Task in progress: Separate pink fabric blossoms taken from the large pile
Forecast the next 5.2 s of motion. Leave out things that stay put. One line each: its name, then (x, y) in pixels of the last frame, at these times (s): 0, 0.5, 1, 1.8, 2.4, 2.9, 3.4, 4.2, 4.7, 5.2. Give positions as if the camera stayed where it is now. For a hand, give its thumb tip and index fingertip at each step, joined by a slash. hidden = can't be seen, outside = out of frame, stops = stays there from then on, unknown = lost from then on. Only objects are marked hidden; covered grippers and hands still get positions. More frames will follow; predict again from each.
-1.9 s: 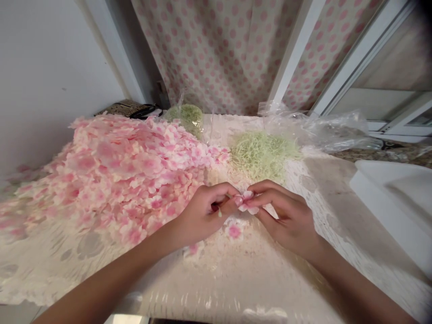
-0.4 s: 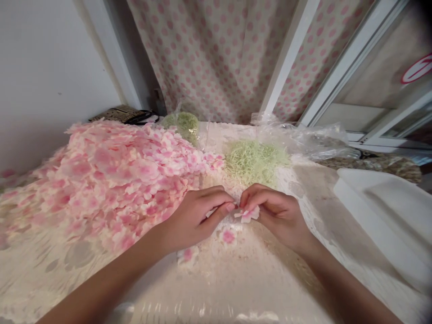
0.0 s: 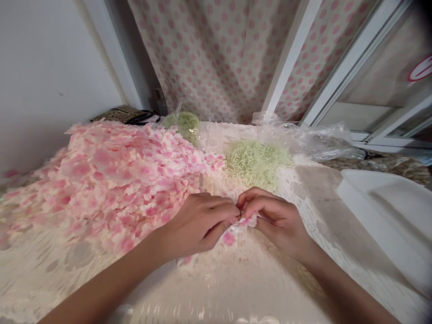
pink fabric blossom: (248, 221) (247, 223) (242, 225) (339, 228) outside stops
pink fabric blossom: (229, 238) (229, 238) (229, 238) (229, 238) (229, 238) (229, 239) (233, 235) (228, 202) (243, 186) (245, 192)
pink fabric blossom: hidden hidden hidden hidden hidden hidden hidden (214, 176) (219, 182) (224, 188)
left hand: (232, 217)/(232, 226) (230, 218)/(231, 230) (233, 223)/(227, 234) (235, 214)/(245, 182) (229, 206)/(234, 200) (215, 197)/(227, 196) (213, 184)/(218, 185) (214, 178)/(210, 172) (222, 185)/(216, 190) (228, 188)/(223, 192)
right hand: (245, 216)/(244, 223) (245, 218)/(246, 227) (243, 225)/(248, 228) (326, 196)/(319, 198) (269, 235)/(253, 238) (234, 239)/(236, 246) (237, 235)/(232, 243) (230, 199)/(225, 203) (249, 183)/(247, 192) (254, 189)/(251, 195)

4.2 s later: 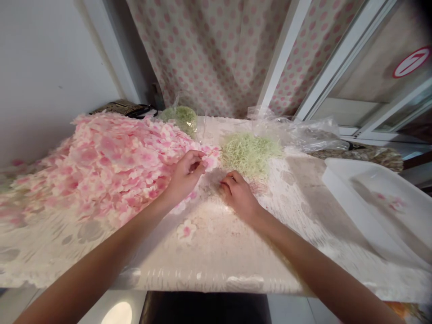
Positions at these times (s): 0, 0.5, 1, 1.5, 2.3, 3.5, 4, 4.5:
pink fabric blossom: (222, 187) (234, 172) (235, 174) (233, 178) (224, 180) (224, 185) (226, 185) (227, 186)
pink fabric blossom: (208, 162) (213, 167) (217, 172) (217, 177) (222, 179) hidden hidden hidden
left hand: (208, 164)/(205, 159) (215, 169)/(210, 174) (220, 171)/(216, 175) (218, 176)/(219, 177) (226, 178)/(223, 182) (230, 187)/(222, 186) (231, 185)/(227, 187) (229, 187)/(227, 187)
right hand: (223, 185)/(219, 189) (240, 169)/(238, 177) (242, 171)/(240, 177) (235, 180)/(237, 173) (233, 179)/(227, 172) (228, 184)/(232, 174) stops

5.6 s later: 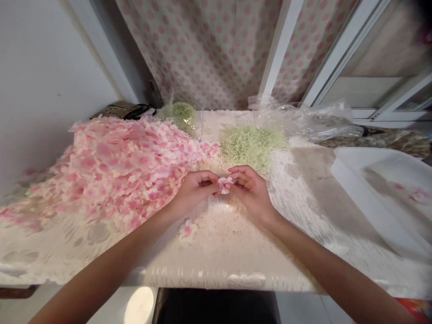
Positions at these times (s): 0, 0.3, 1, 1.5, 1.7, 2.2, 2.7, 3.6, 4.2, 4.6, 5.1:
pink fabric blossom: (225, 184) (228, 187) (228, 186) (227, 186) (211, 166) (210, 166) (213, 173) (222, 181) (226, 188) (227, 191) (229, 195)
left hand: (226, 185)/(224, 186) (229, 187)/(226, 190) (229, 187)/(224, 188) (227, 187)/(224, 188) (209, 168)/(207, 170) (208, 168)/(205, 169) (211, 174)/(209, 175) (220, 181)/(218, 184) (224, 188)/(223, 190) (226, 191)/(225, 194) (226, 193)/(227, 196)
right hand: (226, 185)/(231, 174) (230, 184)/(233, 172) (230, 183)/(234, 170) (230, 183)/(234, 170) (227, 190)/(221, 188) (226, 192)/(220, 196) (237, 195)/(231, 198) (237, 179)/(234, 178) (231, 193)/(231, 193) (230, 196)/(234, 196) (229, 192)/(228, 192)

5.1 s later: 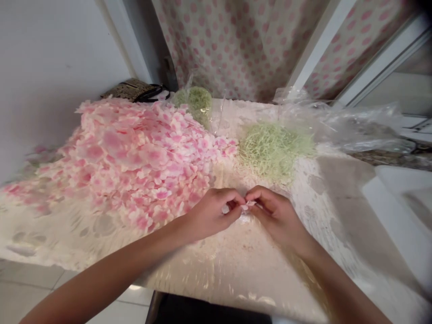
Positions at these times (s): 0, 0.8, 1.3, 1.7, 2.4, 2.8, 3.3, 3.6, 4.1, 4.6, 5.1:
pink fabric blossom: (247, 208) (283, 179) (279, 179) (270, 180) (271, 187) (266, 216) (262, 223) (258, 229) (257, 226) (256, 214) (254, 207)
small green plastic stem: hidden hidden hidden (237, 150) (251, 181) (259, 207) (246, 213) (244, 213) (242, 214) (240, 207) (238, 199)
left hand: (245, 206)/(245, 209) (221, 168)/(234, 163) (249, 158)/(248, 162) (243, 137)/(239, 144) (248, 176)/(246, 182) (253, 204)/(250, 212) (249, 215)/(252, 218) (250, 221)/(250, 226) (249, 220)/(245, 228) (231, 183)/(250, 206) (248, 203)/(261, 195)
right hand: (247, 204)/(246, 204) (275, 176)/(282, 179) (277, 177)/(277, 175) (272, 176)/(273, 177) (270, 186)/(271, 182) (262, 213)/(263, 218) (265, 221)/(260, 222) (264, 224)/(261, 230) (254, 222)/(258, 228) (256, 214)/(261, 215) (256, 208)/(264, 208)

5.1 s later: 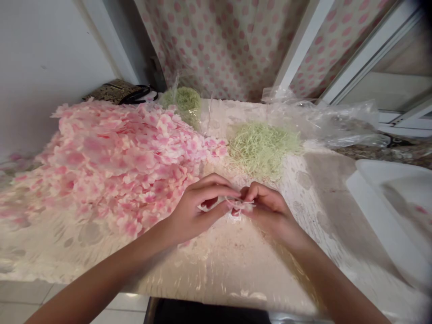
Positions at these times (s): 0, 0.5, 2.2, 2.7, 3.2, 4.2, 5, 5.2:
pink fabric blossom: (187, 244) (187, 244) (180, 248) (158, 260) (166, 244) (231, 200) (231, 204) (231, 204)
pink fabric blossom: hidden hidden hidden (178, 212) (212, 209) (237, 207) (233, 210) (232, 208)
left hand: (234, 204)/(246, 195) (234, 209)/(233, 214) (178, 247)/(173, 253) (158, 255)/(146, 280) (165, 243)/(157, 266) (234, 202)/(224, 213) (231, 208)/(213, 214) (230, 212)/(213, 214)
right hand: (242, 209)/(251, 208) (239, 207)/(246, 208) (237, 202)/(232, 204) (181, 216)/(182, 214) (211, 212)/(212, 215) (236, 200)/(232, 193) (234, 203)/(231, 192) (235, 205)/(232, 193)

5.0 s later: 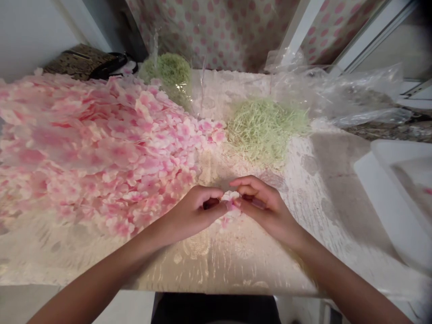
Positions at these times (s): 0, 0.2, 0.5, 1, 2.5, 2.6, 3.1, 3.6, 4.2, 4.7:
pink fabric blossom: (230, 201) (231, 200) (231, 200) (231, 200) (211, 173) (212, 173) (212, 175) (215, 178) (218, 181) (226, 190)
left hand: (230, 205)/(211, 213) (230, 209)/(211, 214) (232, 208)/(217, 219) (232, 206)/(215, 216) (212, 174)/(188, 191) (212, 175)/(188, 192) (213, 175)/(190, 192) (215, 179)/(193, 196) (218, 183)/(198, 198) (223, 193)/(206, 208)
right hand: (234, 200)/(230, 187) (235, 201)/(231, 188) (235, 202)/(231, 188) (235, 201)/(231, 187) (251, 187)/(250, 192) (250, 186)/(250, 191) (252, 188)/(250, 187) (253, 179)/(250, 180) (252, 181)/(253, 182) (242, 195)/(241, 194)

